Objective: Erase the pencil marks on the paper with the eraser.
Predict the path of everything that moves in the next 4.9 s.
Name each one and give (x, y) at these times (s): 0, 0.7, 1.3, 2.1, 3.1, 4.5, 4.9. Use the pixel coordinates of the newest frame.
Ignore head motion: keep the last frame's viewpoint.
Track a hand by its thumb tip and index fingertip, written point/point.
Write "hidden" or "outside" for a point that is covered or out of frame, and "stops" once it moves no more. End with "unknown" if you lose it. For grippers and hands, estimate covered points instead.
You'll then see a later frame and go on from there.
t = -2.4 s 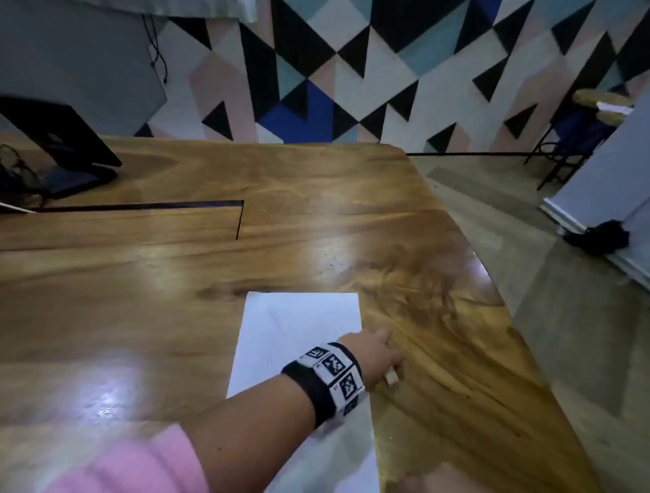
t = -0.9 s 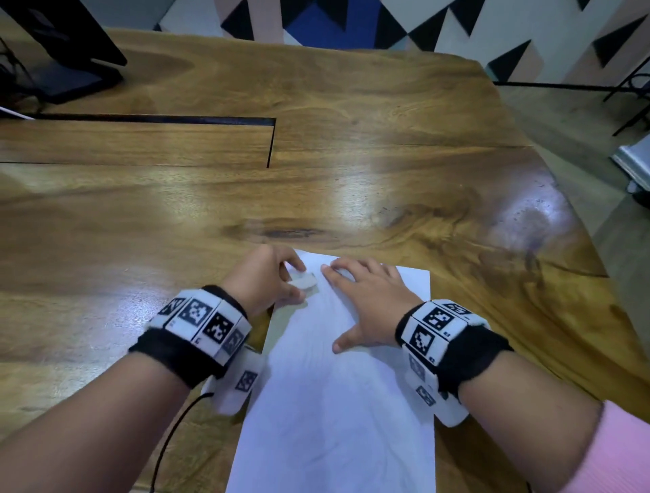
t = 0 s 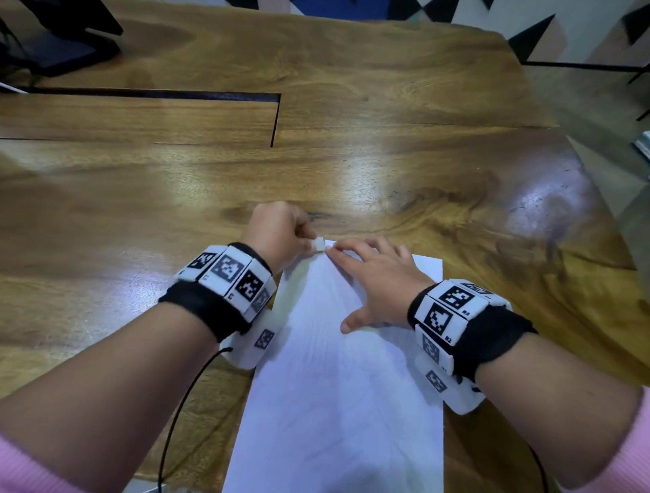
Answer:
small white eraser: (318, 245) (320, 249) (317, 298) (328, 269) (316, 263) (319, 262) (327, 286)
left hand: (317, 247)/(314, 240) (320, 249)/(315, 244) (311, 298)/(312, 293) (329, 270)/(325, 263) (308, 262)/(311, 260) (315, 265)/(319, 257) (322, 290)/(327, 286)
right hand: (334, 328)/(324, 243) (334, 328)/(324, 243) (335, 327)/(327, 241) (342, 329)/(332, 244) (342, 327)/(333, 244) (344, 328)/(340, 243) (343, 329)/(340, 243)

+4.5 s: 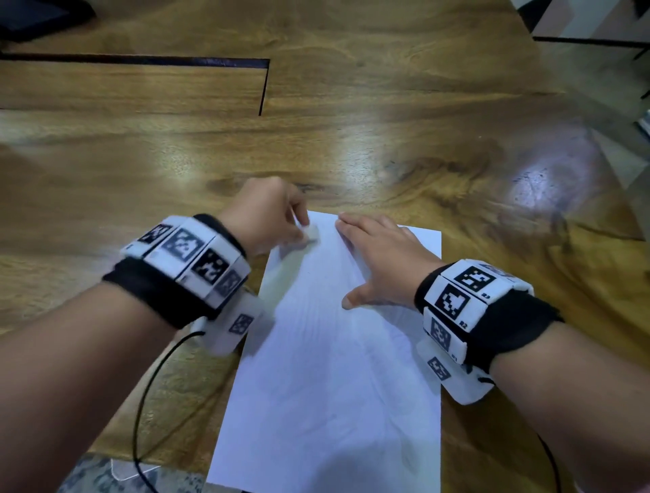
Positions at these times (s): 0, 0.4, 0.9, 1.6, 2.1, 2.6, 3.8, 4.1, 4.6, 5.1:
small white eraser: (310, 234) (318, 259) (324, 238) (325, 298) (311, 298) (311, 269) (284, 305) (297, 287) (335, 255) (349, 240)
left hand: (305, 237)/(309, 229) (313, 264)/(318, 258) (323, 246)/(324, 235) (317, 301)/(317, 300) (309, 296)/(312, 287) (301, 268)/(307, 266) (275, 304)/(279, 300) (292, 285)/(299, 277) (331, 254)/(332, 247) (346, 239)/(347, 233)
right hand: (336, 303)/(333, 215) (336, 303)/(332, 215) (336, 303)/(333, 215) (336, 304)/(333, 217) (336, 304)/(333, 217) (336, 303)/(333, 217) (338, 304)/(334, 217) (360, 303)/(355, 221) (357, 308)/(356, 221) (355, 307)/(355, 223)

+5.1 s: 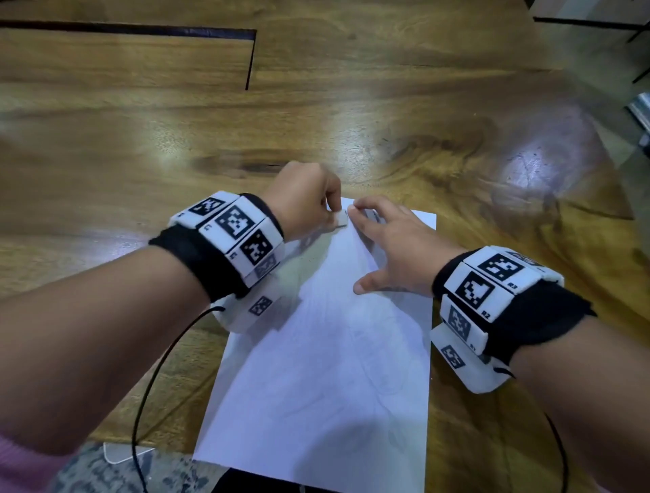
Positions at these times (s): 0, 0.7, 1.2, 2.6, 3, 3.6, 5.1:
small white eraser: (340, 219) (330, 270) (330, 233) (329, 284) (325, 304) (310, 239) (283, 291)
left hand: (337, 218)/(338, 212) (325, 262)/(328, 266) (326, 232)/(327, 229) (327, 273)/(329, 273) (320, 294)/(322, 296) (309, 237)/(306, 238) (276, 285)/(276, 290)
right hand: (347, 287)/(346, 202) (349, 289)/(346, 202) (348, 287)/(346, 202) (350, 294)/(350, 208) (349, 293)/(350, 206) (350, 291)/(349, 208) (337, 307)/(316, 220)

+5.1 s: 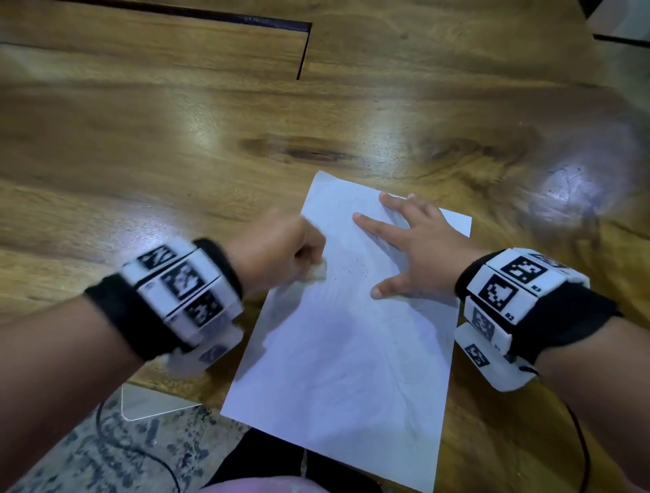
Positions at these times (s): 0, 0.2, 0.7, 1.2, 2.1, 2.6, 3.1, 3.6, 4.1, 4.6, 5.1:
small white eraser: (317, 271) (311, 283) (319, 253) (321, 246) (333, 256) (329, 302) (322, 327) (330, 319) (344, 280) (329, 282) (306, 307)
left hand: (311, 265)/(311, 269) (307, 281)/(305, 279) (315, 256)/(315, 256) (321, 248)/(318, 246) (327, 250)/(329, 254) (328, 302)/(309, 296) (331, 335)/(308, 324) (331, 309)/(328, 307) (343, 280)/(342, 279) (326, 278)/(321, 277) (304, 306)/(295, 304)

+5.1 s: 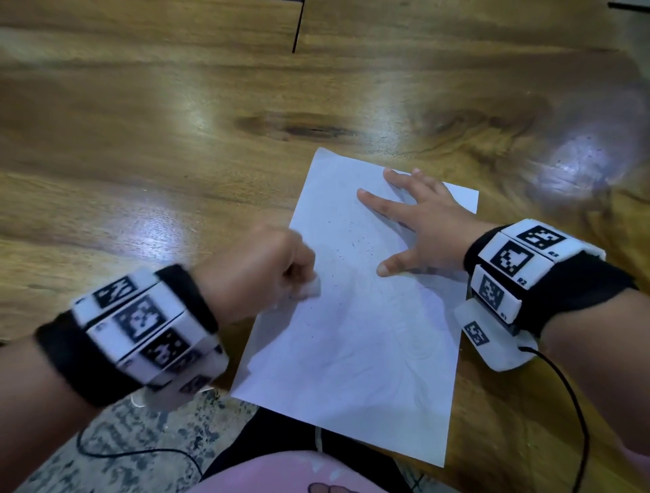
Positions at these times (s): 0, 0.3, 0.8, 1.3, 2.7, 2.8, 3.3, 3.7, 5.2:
small white eraser: (311, 288) (303, 267) (300, 276) (327, 271) (403, 205) (392, 250) (375, 280) (372, 284) (382, 302)
left hand: (309, 287)/(299, 285) (311, 264)/(303, 260) (305, 278)/(288, 277) (325, 270)/(316, 270) (392, 199)/(403, 200) (379, 238)/(391, 244) (370, 276)/(371, 273) (367, 280)/(362, 279) (369, 295)/(360, 298)
right hand: (372, 272)/(358, 187) (373, 272)/(357, 187) (371, 272)/(358, 187) (372, 272)/(357, 188) (401, 282)/(427, 189) (401, 282)/(426, 189) (401, 281)/(428, 188) (401, 282)/(428, 189) (408, 281)/(441, 190)

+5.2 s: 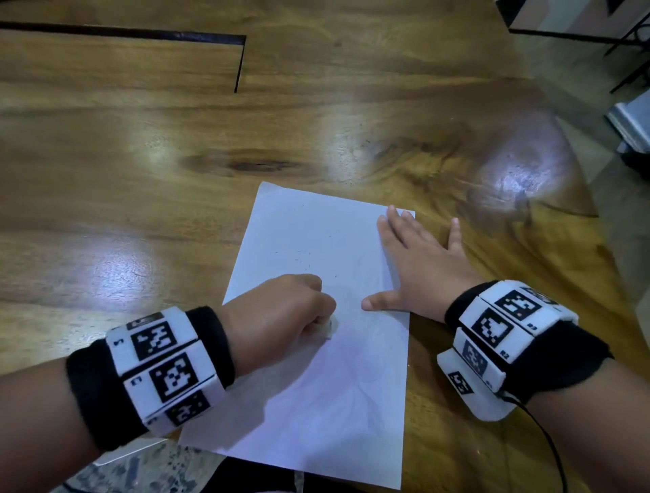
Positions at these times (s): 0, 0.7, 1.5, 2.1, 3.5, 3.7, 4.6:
small white eraser: (329, 327) (344, 275) (347, 281) (349, 250) (376, 235) (374, 306) (380, 245)
left hand: (317, 322)/(307, 326) (337, 270)/(345, 266) (344, 278)/(344, 275) (343, 250)/(351, 248) (373, 234)/(376, 231) (365, 301)/(370, 299) (374, 242)/(376, 238)
right hand: (355, 303)/(380, 214) (358, 314)/(384, 212) (359, 315)/(383, 212) (360, 317)/(383, 215) (380, 341)/(388, 221) stops

